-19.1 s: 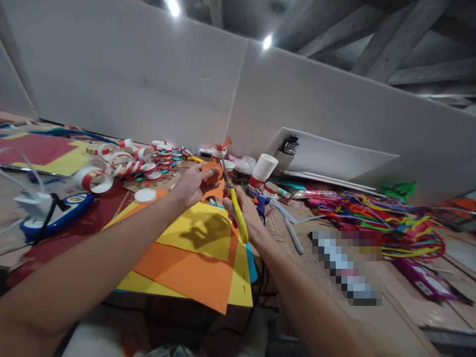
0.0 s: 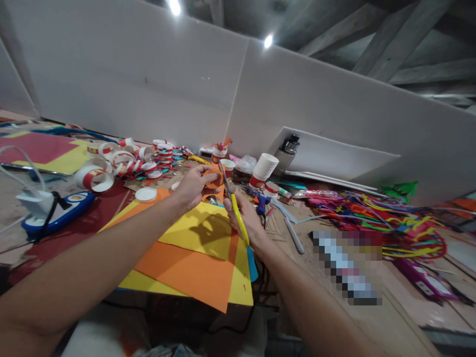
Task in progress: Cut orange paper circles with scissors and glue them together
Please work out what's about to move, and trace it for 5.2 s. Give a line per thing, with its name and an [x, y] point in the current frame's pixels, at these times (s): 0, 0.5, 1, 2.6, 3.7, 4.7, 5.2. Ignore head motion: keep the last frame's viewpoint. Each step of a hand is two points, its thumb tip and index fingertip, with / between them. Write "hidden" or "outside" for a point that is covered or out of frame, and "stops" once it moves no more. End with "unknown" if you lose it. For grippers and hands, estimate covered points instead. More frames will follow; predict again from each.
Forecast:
scissors with yellow and red handles: [233, 197] [233, 198] [238, 196] [232, 198] [234, 201] [224, 223] [224, 223]
orange paper circle: [213, 178] [213, 178] [213, 177] [212, 175] [204, 172] [215, 184] [215, 187]
left hand: [224, 174]/[216, 171] [224, 173]/[217, 170] [226, 177]/[222, 173] [227, 182]/[222, 177] [212, 167]/[212, 167] [216, 184]/[213, 182] [206, 176]/[203, 176]
right hand: [221, 203]/[226, 205] [222, 202]/[227, 207] [225, 197]/[228, 200] [222, 201]/[229, 207] [221, 201]/[224, 205] [224, 192]/[226, 186] [220, 189]/[221, 190]

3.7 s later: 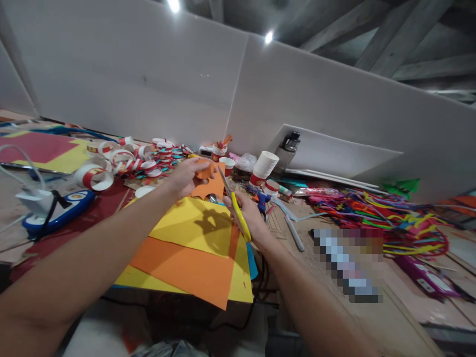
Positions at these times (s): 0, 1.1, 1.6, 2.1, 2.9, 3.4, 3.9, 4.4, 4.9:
scissors with yellow and red handles: [234, 199] [224, 221] stops
small orange paper sheet: [210, 182] [211, 178] [209, 178] [210, 178] [212, 177] [212, 178] [213, 178] stops
orange paper circle: [204, 171] [215, 182] [215, 185] hidden hidden hidden hidden [189, 160] [185, 158]
left hand: [212, 165]/[211, 165] [216, 182]/[213, 180] [205, 174]/[202, 174] [193, 170]/[193, 171] [178, 180]/[179, 182] [202, 172]/[198, 177] [207, 170]/[203, 169] [188, 154]/[187, 153] [189, 156]/[187, 152]
right hand: [221, 199]/[224, 203] [224, 190]/[226, 185] [220, 187]/[221, 188] unknown

